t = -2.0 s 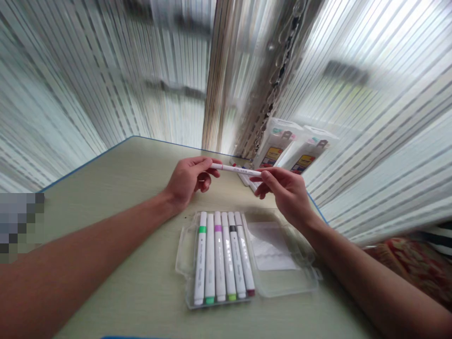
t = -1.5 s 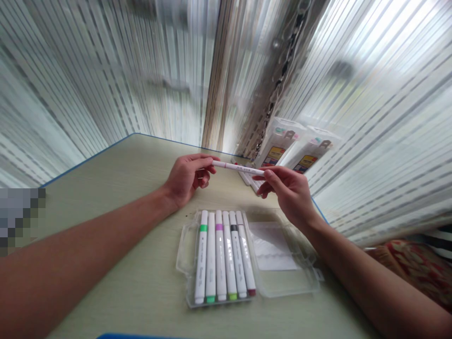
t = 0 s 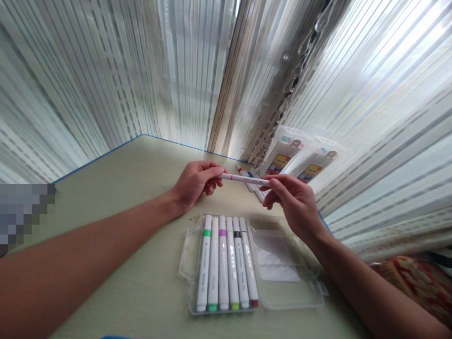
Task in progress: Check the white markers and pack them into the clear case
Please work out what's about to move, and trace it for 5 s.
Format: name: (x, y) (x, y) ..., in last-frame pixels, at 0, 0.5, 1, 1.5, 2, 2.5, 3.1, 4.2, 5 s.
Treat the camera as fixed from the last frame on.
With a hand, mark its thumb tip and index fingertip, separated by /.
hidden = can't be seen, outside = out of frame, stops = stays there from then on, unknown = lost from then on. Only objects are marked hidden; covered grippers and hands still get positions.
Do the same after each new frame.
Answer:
white marker with pink end: (245, 179) (245, 181) (244, 182) (244, 184) (244, 192) (243, 193) (243, 190) (241, 188) (239, 186)
left hand: (227, 171)/(225, 176) (226, 172)/(227, 176) (227, 173)/(228, 178) (228, 175)/(229, 181) (235, 188)/(234, 193) (235, 187)/(234, 194) (234, 186)/(234, 192) (238, 188)/(234, 190) (235, 183)/(234, 186)
right hand: (270, 180)/(264, 181) (271, 181)/(264, 184) (268, 183)/(262, 185) (266, 185)/(260, 187) (260, 190)/(255, 194) (258, 191)/(255, 196) (262, 189)/(258, 189) (259, 193)/(257, 191) (260, 194)/(257, 190)

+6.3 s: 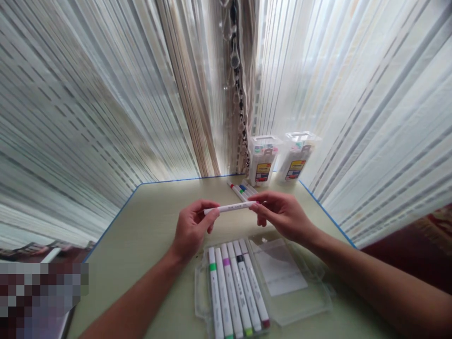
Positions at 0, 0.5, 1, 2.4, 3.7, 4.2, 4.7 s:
white marker with pink end: (232, 207) (231, 205) (232, 202) (241, 225) (217, 206) (208, 205) (208, 208)
left hand: (220, 210)/(219, 210) (214, 207)/(218, 205) (209, 202)/(211, 201) (246, 238)/(241, 226) (198, 194)/(200, 202) (196, 194)/(200, 199) (202, 197)/(208, 201)
right hand: (251, 207)/(247, 203) (251, 205)/(248, 201) (254, 202)/(250, 202) (247, 227)/(243, 223) (254, 216)/(247, 213) (255, 215)/(248, 213) (254, 216)/(250, 218)

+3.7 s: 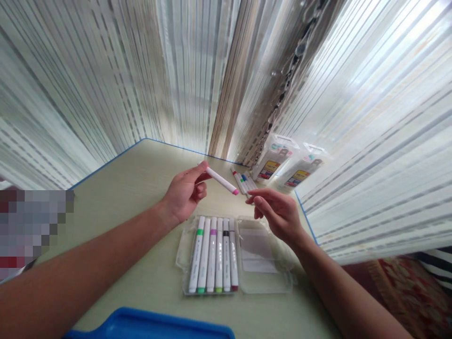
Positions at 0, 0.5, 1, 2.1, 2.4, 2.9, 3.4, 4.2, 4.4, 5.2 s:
white marker with pink end: (222, 181) (213, 178) (212, 180) (227, 213) (225, 218) (218, 226) (219, 223) (223, 211) (224, 206) (229, 200)
left hand: (209, 163)/(207, 171) (205, 163)/(208, 169) (210, 168)/(215, 174) (230, 189)/(225, 185) (233, 194)/(228, 191) (233, 202)/(233, 200) (231, 198)/(232, 197) (223, 188)/(225, 185) (220, 184)/(222, 180) (226, 192)/(231, 185)
right hand: (254, 200)/(247, 196) (254, 200)/(248, 197) (253, 200)/(248, 202) (250, 201)/(246, 208) (246, 204)/(244, 212) (247, 205)/(244, 212) (247, 205)/(243, 212) (249, 203)/(244, 212) (252, 202)/(244, 211) (240, 215)/(237, 211)

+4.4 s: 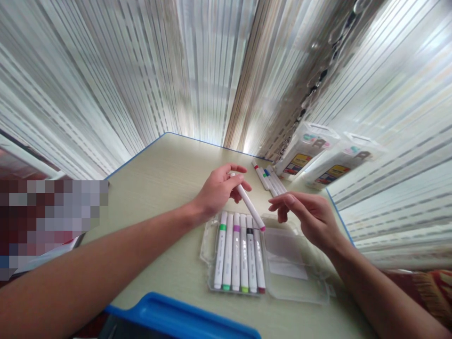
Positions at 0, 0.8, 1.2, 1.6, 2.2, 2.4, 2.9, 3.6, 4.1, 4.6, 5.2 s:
white marker with pink end: (247, 201) (254, 195) (257, 191) (259, 193) (260, 195) (260, 196) (270, 200) (270, 198) (274, 200) (271, 200) (271, 205)
left hand: (244, 177)/(246, 173) (251, 185)/(256, 178) (256, 184)/(255, 176) (257, 184)/(256, 180) (262, 188)/(258, 182) (266, 188)/(258, 188) (267, 185)/(257, 189) (261, 182)/(256, 183) (261, 183)/(252, 186) (260, 185)/(254, 188) (264, 193)/(257, 200)
right hand: (282, 198)/(270, 207) (267, 212)/(262, 207) (266, 213)/(264, 202) (265, 215)/(262, 203) (265, 214)/(263, 204) (268, 211)/(264, 202) (272, 216)/(267, 200) (272, 211)/(268, 200) (276, 207)/(267, 201) (272, 211)/(269, 203) (270, 212)/(267, 205)

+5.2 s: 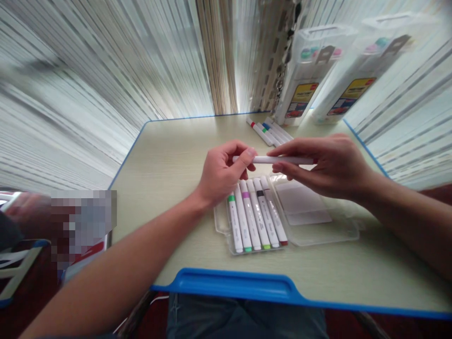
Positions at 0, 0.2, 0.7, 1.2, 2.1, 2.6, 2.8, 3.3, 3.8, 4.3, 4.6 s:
white marker with pink end: (273, 160) (275, 164) (278, 156) (273, 153) (273, 155) (273, 155) (273, 156) (273, 157) (268, 170) stops
left hand: (261, 149)/(256, 160) (269, 156)/(262, 168) (257, 147)/(254, 157) (257, 150)/(252, 154) (258, 150)/(252, 153) (257, 151)/(251, 154) (257, 151)/(251, 154) (258, 155)/(254, 158) (264, 166)/(261, 171) stops
right hand: (274, 168)/(269, 162) (273, 170)/(268, 167) (277, 163)/(270, 157) (277, 162)/(268, 154) (276, 165)/(269, 157) (276, 165)/(269, 157) (275, 164)/(269, 158) (275, 166)/(269, 159) (267, 178)/(265, 177) stops

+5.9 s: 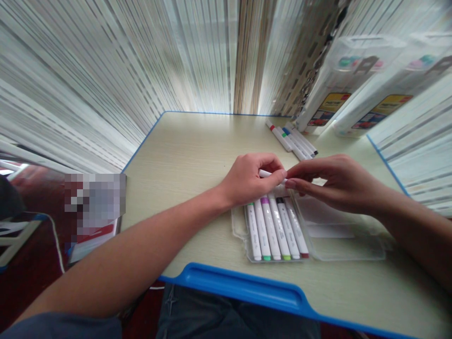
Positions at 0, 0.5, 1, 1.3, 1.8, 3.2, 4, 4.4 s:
white marker with pink end: (290, 181) (298, 250) (298, 250) (298, 250) (298, 250) (288, 153) (298, 139) (297, 135)
left hand: (286, 175)/(284, 180) (288, 178)/(283, 183) (287, 178)/(282, 183) (288, 178)/(282, 183) (286, 177)/(283, 182) (276, 143)/(273, 151) (259, 133)/(260, 143) (255, 125)/(255, 136)
right hand: (288, 187)/(286, 190) (291, 188)/(289, 192) (290, 187)/(290, 192) (290, 185)/(290, 191) (292, 194)/(294, 194) (302, 162)/(295, 163) (346, 130)/(312, 140) (348, 125)/(318, 138)

